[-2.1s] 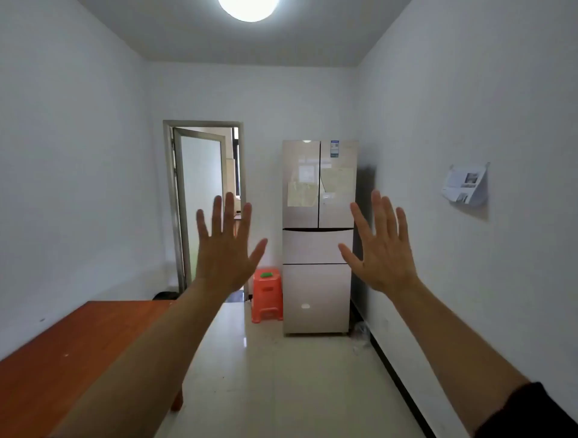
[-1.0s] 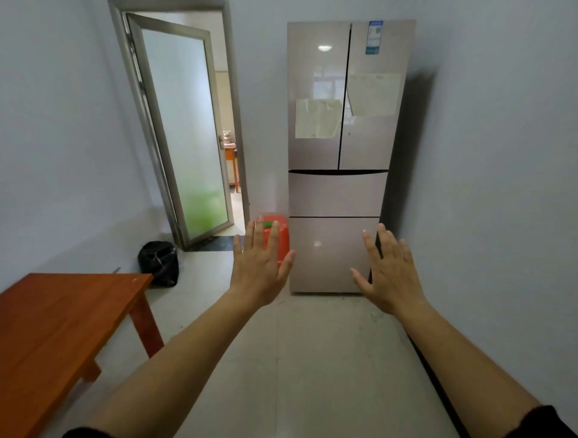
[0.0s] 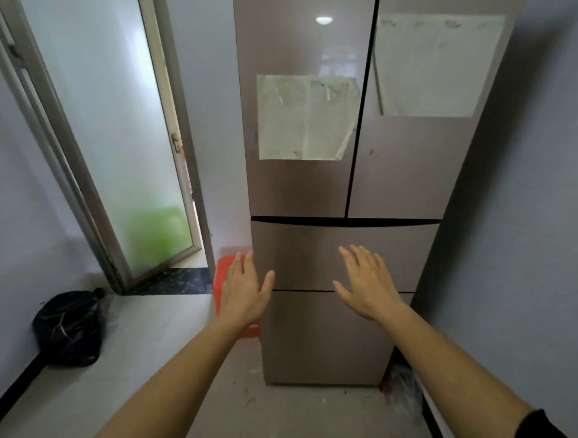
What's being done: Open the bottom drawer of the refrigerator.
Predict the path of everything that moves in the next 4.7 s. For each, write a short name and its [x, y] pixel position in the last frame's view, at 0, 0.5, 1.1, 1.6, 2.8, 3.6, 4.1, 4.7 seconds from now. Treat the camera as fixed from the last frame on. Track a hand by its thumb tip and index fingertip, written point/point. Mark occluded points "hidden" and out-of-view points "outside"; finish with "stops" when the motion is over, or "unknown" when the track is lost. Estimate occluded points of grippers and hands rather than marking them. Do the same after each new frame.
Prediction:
refrigerator compartment door: [339, 257] [339, 257] [343, 262] [361, 297] [474, 304] [384, 227] stops
left hand: [272, 270]/[249, 249] [266, 215]/[255, 211] [260, 231]/[259, 239] [336, 271]/[334, 288] [346, 269]/[350, 249] [312, 237]/[313, 233] [309, 227]/[313, 235] [312, 244]/[313, 252]
right hand: [335, 277]/[344, 242] [303, 239]/[312, 217] [308, 247]/[315, 244] [356, 276]/[369, 273] [471, 323]/[508, 296] [343, 238]/[342, 237] [356, 227]/[350, 235] [349, 245]/[348, 252]

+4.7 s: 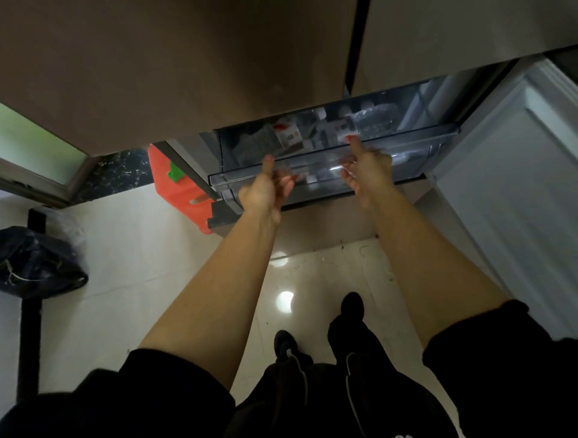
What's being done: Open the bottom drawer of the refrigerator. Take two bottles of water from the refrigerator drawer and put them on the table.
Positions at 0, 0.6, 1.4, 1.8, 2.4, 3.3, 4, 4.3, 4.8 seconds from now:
clear plastic refrigerator drawer: [330, 149] [329, 188] [332, 178] stops
water bottle with white cap: [274, 140] [274, 140] [287, 172] [285, 172] [215, 201] hidden hidden hidden outside
water bottle with white cap: [359, 125] [359, 125] [362, 171] [363, 168] [320, 180] outside outside outside outside
left hand: [274, 159]/[281, 172] [283, 212]/[292, 224] [304, 187]/[283, 159] [302, 187]/[286, 154] [246, 218]/[198, 173] unknown
right hand: [349, 140]/[348, 149] [365, 192]/[364, 200] [359, 180]/[346, 159] [362, 176]/[348, 158] [302, 210]/[323, 152] outside unknown

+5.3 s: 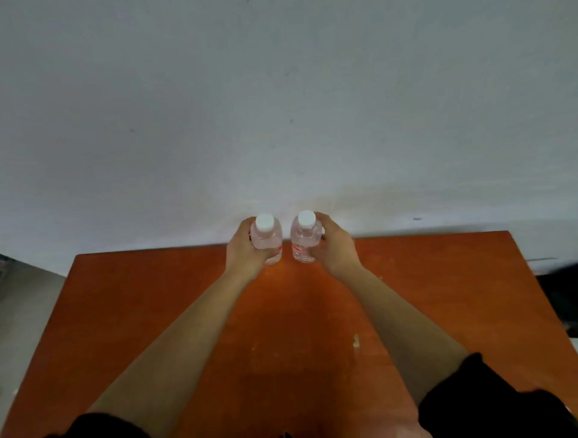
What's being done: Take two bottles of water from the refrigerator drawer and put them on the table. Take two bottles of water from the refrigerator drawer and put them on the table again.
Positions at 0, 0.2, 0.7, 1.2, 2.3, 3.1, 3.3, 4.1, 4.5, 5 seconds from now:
water bottle with white cap: [305, 238] [298, 228] stops
left hand: [282, 246]/[260, 219] [283, 238]/[260, 210] [261, 210]/[239, 187] [507, 316]/[466, 231] unknown
right hand: [309, 246]/[312, 215] [297, 239]/[303, 205] [329, 220]/[335, 184] outside unknown

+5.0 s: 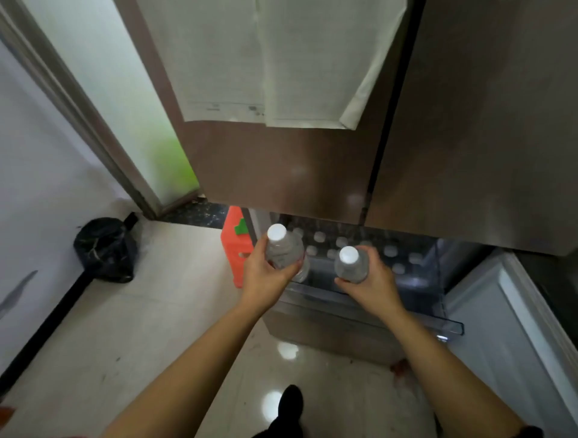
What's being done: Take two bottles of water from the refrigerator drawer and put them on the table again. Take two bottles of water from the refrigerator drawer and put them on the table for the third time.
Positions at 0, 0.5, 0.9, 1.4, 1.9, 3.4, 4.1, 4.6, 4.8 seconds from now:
water bottle with white cap: [287, 253] [12, 346] outside hidden hidden outside stops
water bottle with white cap: [352, 266] [181, 283] outside outside outside outside stops
left hand: [305, 261]/[282, 232] [40, 343]/outside outside unknown
right hand: [335, 282]/[353, 250] [131, 327]/[161, 274] outside outside unknown

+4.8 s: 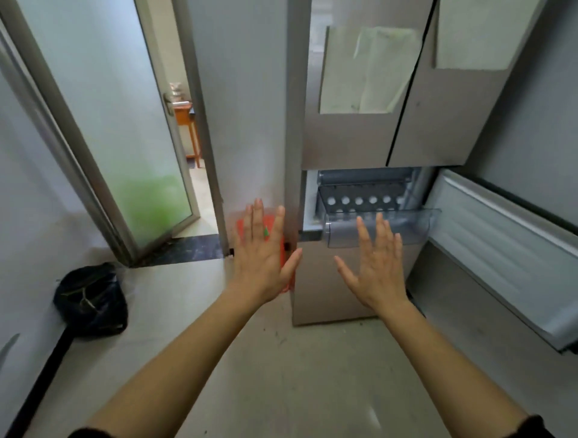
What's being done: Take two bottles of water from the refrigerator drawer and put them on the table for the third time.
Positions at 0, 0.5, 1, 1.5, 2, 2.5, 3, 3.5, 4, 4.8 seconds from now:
water bottle with white cap: hidden hidden hidden [349, 195] [351, 197] [358, 188] [395, 180] [399, 188] outside hidden
water bottle with white cap: hidden hidden hidden [370, 207] [371, 207] [383, 197] [390, 201] [372, 202] [200, 388] outside
left hand: [300, 250]/[278, 206] [381, 211]/[366, 189] [378, 198]/[364, 185] [357, 194]/[346, 196] [356, 208]/[356, 208] [361, 196]/[354, 205] [373, 180]/[361, 185] [343, 182]/[330, 189] outside unknown
right hand: [338, 260]/[363, 219] [412, 215]/[428, 194] [396, 198]/[397, 188] [370, 197]/[374, 199] [374, 205]/[374, 209] [387, 193]/[389, 204] [409, 182]/[407, 187] [379, 173]/[378, 174] [178, 362]/[183, 351] unknown

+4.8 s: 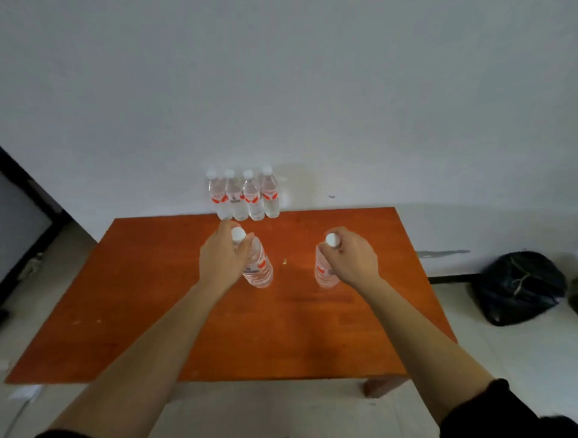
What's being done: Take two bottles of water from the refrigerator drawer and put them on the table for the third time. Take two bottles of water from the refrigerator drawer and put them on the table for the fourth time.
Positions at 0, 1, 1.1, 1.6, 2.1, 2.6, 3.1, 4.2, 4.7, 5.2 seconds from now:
water bottle with white cap: [253, 259] [196, 186] [198, 187] [188, 192] [167, 203] hidden hidden hidden hidden hidden
water bottle with white cap: [328, 262] [284, 193] [284, 191] [284, 194] [284, 194] hidden hidden hidden hidden hidden
left hand: [251, 233]/[238, 228] [198, 169]/[195, 169] [198, 173]/[194, 172] [215, 154]/[209, 147] [379, 204]/[379, 159] unknown
right hand: [321, 243]/[326, 237] [279, 173]/[287, 168] [279, 172]/[286, 166] [291, 154]/[305, 143] [493, 269]/[563, 246] unknown

